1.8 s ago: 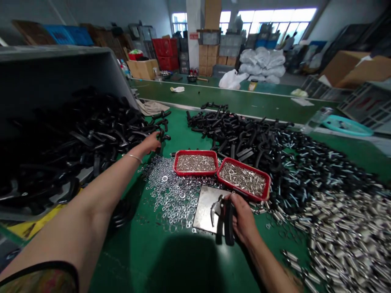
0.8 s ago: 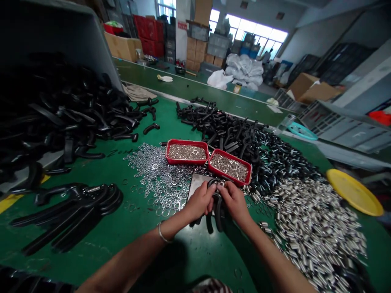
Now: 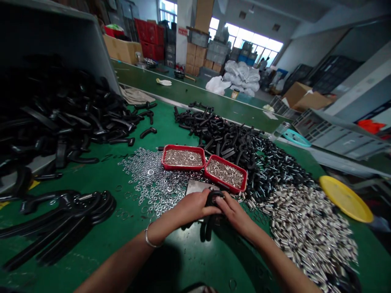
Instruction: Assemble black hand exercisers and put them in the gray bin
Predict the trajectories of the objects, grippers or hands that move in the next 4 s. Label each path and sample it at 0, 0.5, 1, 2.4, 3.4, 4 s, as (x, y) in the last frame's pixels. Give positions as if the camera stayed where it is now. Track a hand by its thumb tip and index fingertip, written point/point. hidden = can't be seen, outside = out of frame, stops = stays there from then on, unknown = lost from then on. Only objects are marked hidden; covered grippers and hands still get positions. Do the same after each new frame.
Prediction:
black hand exerciser: (211, 211) (195, 207) (202, 203) stops
black plastic handle: (186, 225) (177, 216) (190, 202) stops
wooden-handled hammer: hidden (242, 212) (257, 201) (283, 231) stops
left hand: (218, 211)/(211, 197) (204, 198)/(199, 193) (220, 169)/(220, 171) unknown
right hand: (220, 199)/(216, 199) (249, 226)/(245, 210) (249, 192)/(246, 189) (229, 169)/(226, 168) (222, 186)/(221, 189) (216, 187)/(214, 189)

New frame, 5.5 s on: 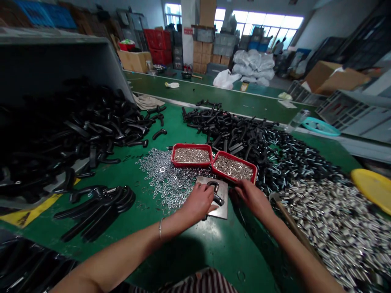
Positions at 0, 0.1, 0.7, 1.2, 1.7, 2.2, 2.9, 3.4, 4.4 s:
black plastic handle: hidden hidden hidden hidden (207, 196) (202, 205) (201, 205) (202, 206) (202, 202)
wooden-handled hammer: (293, 226) (284, 230) (259, 207) (261, 207) (298, 219) stops
red-handled screwdriver: (238, 204) (238, 204) (238, 204) (238, 204) (238, 204) (234, 181) (224, 182) (216, 177) (239, 211)
left hand: (217, 201)/(215, 195) (216, 205)/(215, 195) (210, 205)/(214, 193) (209, 203)/(214, 190) (209, 200)/(209, 188) (208, 201)/(206, 190) (208, 201)/(206, 189) (208, 201)/(206, 189) (183, 152)/(184, 154)
right hand: (238, 189)/(237, 187) (260, 198)/(258, 196) (260, 206)/(257, 210) (260, 207)/(258, 212) (257, 202)/(255, 201) (228, 180)/(230, 181) (220, 181)/(221, 182) (212, 177)/(215, 177) (210, 163)/(210, 165)

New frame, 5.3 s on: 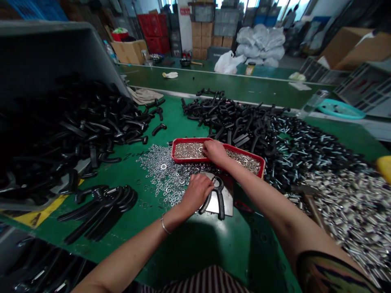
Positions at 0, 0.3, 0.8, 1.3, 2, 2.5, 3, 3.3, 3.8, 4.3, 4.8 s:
wooden-handled hammer: (315, 213) (315, 213) (315, 213) (315, 213) (315, 213) (315, 213) (315, 213) (324, 237) (323, 233) (222, 205) (247, 219)
left hand: (214, 187)/(212, 187) (212, 191)/(214, 188) (215, 190)/(214, 188) (213, 190)/(213, 190) (190, 149)/(191, 148) (190, 147)/(191, 146) (191, 148)/(191, 148) (192, 149)/(191, 147) (190, 147)/(190, 146) (189, 147)/(189, 146) (193, 149)/(194, 149)
right hand: (205, 149)/(205, 149) (206, 148)/(204, 148) (216, 167)/(220, 167) (245, 217)/(246, 217) (219, 188)/(220, 191) (215, 188)/(213, 191) (217, 190)/(214, 190) (298, 208)/(295, 202) (303, 219)/(302, 214) (228, 205)/(234, 213) (243, 214)/(241, 222)

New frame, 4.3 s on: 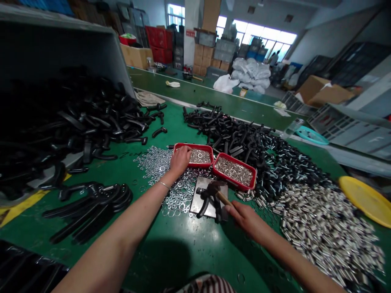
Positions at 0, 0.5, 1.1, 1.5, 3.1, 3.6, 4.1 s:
black hand exerciser: (211, 199) (211, 199) (214, 198) (213, 198) (213, 199) (210, 204) (77, 199)
black plastic handle: (203, 204) (203, 204) (205, 203) (206, 203) (206, 201) (202, 196) hidden
wooden-handled hammer: (228, 203) (243, 216) (246, 222) (244, 221) (236, 194) hidden hidden
left hand: (191, 150)/(191, 150) (197, 153)/(198, 153) (214, 178)/(214, 179) (215, 178)/(215, 180) (211, 207)/(204, 202) (203, 206)/(198, 203) (59, 204)/(63, 200)
right hand: (228, 206)/(232, 215) (241, 216)/(237, 224) (243, 217)/(238, 223) (241, 217)/(236, 223) (236, 195)/(236, 204) unknown

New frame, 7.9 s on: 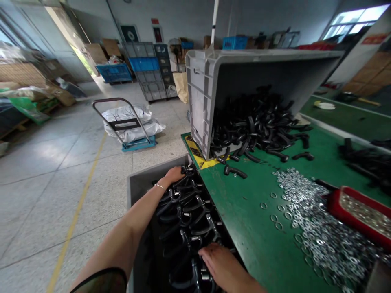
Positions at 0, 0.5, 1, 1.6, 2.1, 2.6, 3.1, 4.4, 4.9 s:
stack of black hand exercisers: (185, 173) (180, 166) (156, 184) (155, 184) (153, 189) (153, 189) (153, 189) hidden hidden
left hand: (184, 174)/(183, 172) (177, 165)/(176, 164) (147, 183)/(147, 184) (173, 172)/(169, 165) (167, 209)/(167, 195) (153, 208)/(149, 211) (172, 238)/(173, 235) (149, 290)/(147, 267) (137, 283)/(145, 270)

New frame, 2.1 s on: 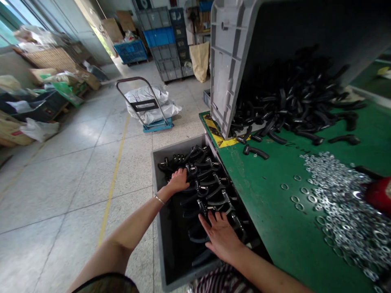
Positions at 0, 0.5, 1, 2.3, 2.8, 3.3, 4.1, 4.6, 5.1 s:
left hand: (186, 181)/(186, 170) (175, 179)/(171, 182) (192, 205)/(192, 203) (174, 237)/(172, 222) (166, 231)/(171, 224) (207, 182)/(207, 174) (204, 182)/(207, 169) (177, 184)/(176, 178) (170, 227)/(177, 214)
right hand: (207, 245)/(200, 214) (197, 237)/(192, 220) (216, 210)/(209, 202) (190, 258)/(181, 247) (186, 253)/(183, 243) (234, 230)/(227, 227) (175, 265)/(170, 248) (184, 265)/(177, 250) (181, 248)/(177, 241)

